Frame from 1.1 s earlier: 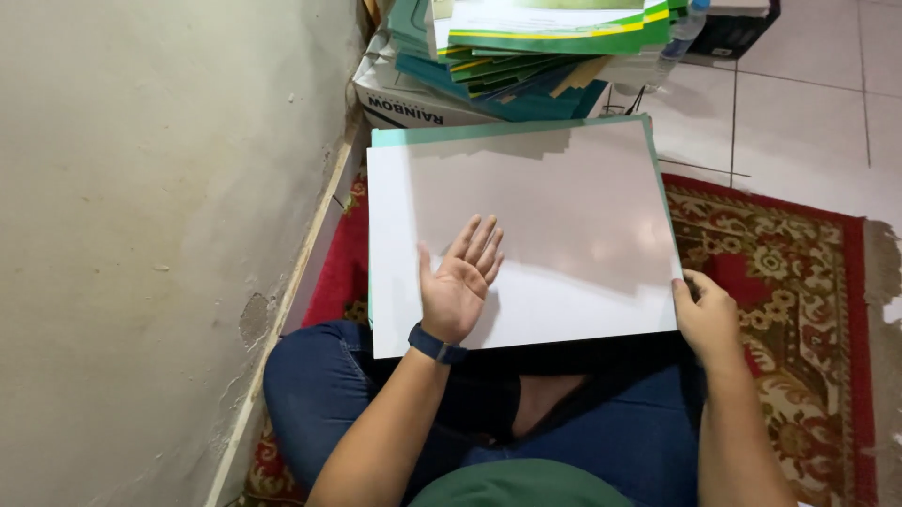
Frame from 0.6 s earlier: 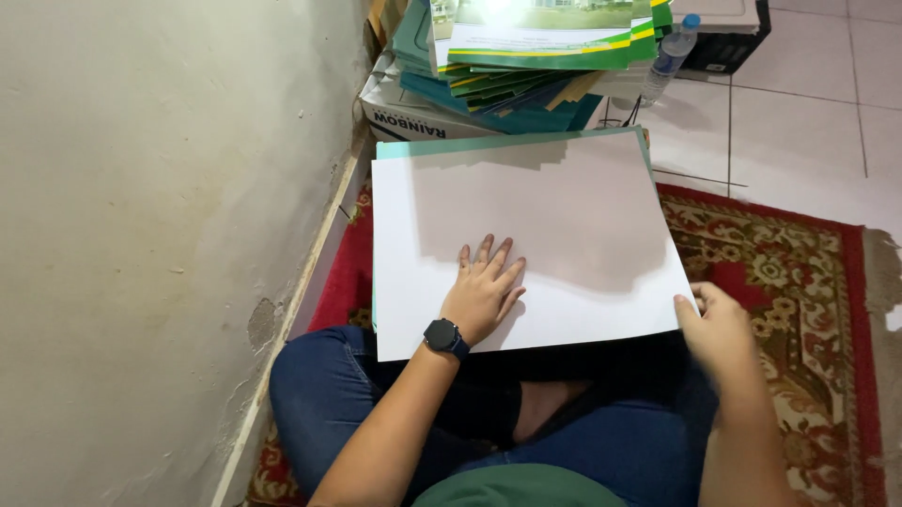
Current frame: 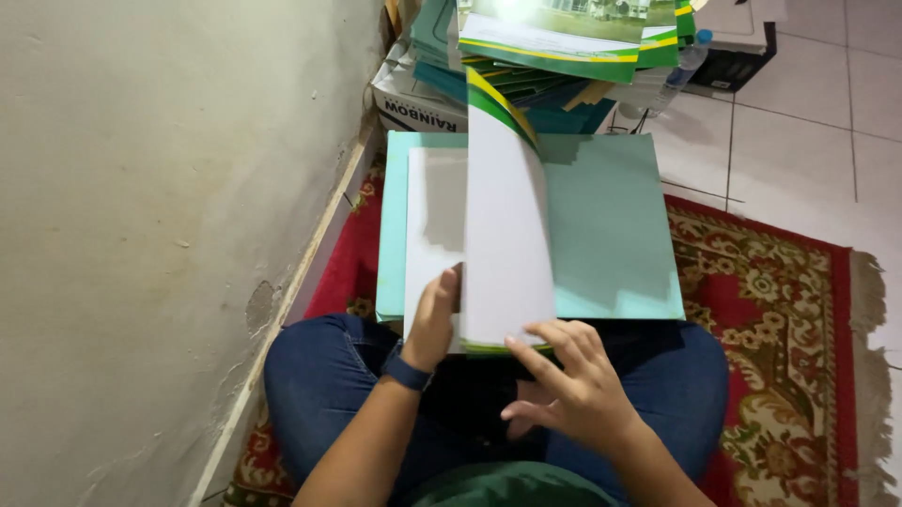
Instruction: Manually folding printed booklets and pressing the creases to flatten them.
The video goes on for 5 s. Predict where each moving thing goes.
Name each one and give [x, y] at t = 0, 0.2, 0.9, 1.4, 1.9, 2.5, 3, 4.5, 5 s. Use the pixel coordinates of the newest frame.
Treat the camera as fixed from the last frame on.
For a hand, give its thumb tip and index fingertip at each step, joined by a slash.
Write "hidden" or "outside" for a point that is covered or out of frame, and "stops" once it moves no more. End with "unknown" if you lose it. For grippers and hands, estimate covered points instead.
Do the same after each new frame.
printed booklet cover with green and yellow stripes: [496, 232] [493, 234] [469, 251] [469, 251] [468, 247] [465, 247] [469, 248] stops
left hand: [447, 273]/[481, 270] [440, 279]/[448, 276] [512, 235]/[502, 203] [500, 218]/[490, 183] [497, 209]/[482, 173] [495, 207]/[484, 173] [494, 208]/[484, 175] [488, 196]/[465, 168] [485, 195]/[465, 169]
right hand: [502, 405]/[514, 337] [525, 377]/[528, 305] [557, 318]/[556, 297] [510, 233]/[510, 195] [517, 237]/[516, 196] [533, 270]/[534, 228] [494, 179]/[496, 144] [503, 204]/[505, 168] [507, 213]/[514, 178]

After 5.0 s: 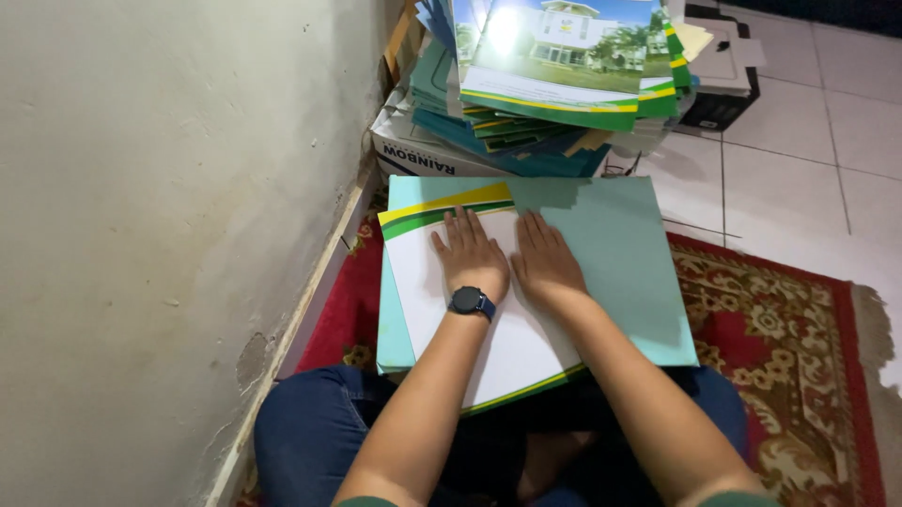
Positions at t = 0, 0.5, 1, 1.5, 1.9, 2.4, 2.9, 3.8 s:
printed booklet cover with green and yellow stripes: [482, 292] [474, 311] [474, 282] [483, 296] [479, 294] [473, 297] [638, 328] [609, 37]
left hand: [492, 240]/[471, 213] [511, 204]/[497, 176] [513, 234]/[493, 201] [505, 240]/[484, 211] [505, 240]/[486, 210] [559, 384]/[552, 319] [597, 457]/[608, 386] [540, 105]/[493, 72]
right hand: [514, 257]/[520, 221] [548, 344]/[557, 300] [539, 321]/[546, 279] [501, 213]/[503, 181] [530, 284]/[538, 247] [615, 402]/[641, 366] [603, 417]/[577, 388] [676, 84]/[716, 19]

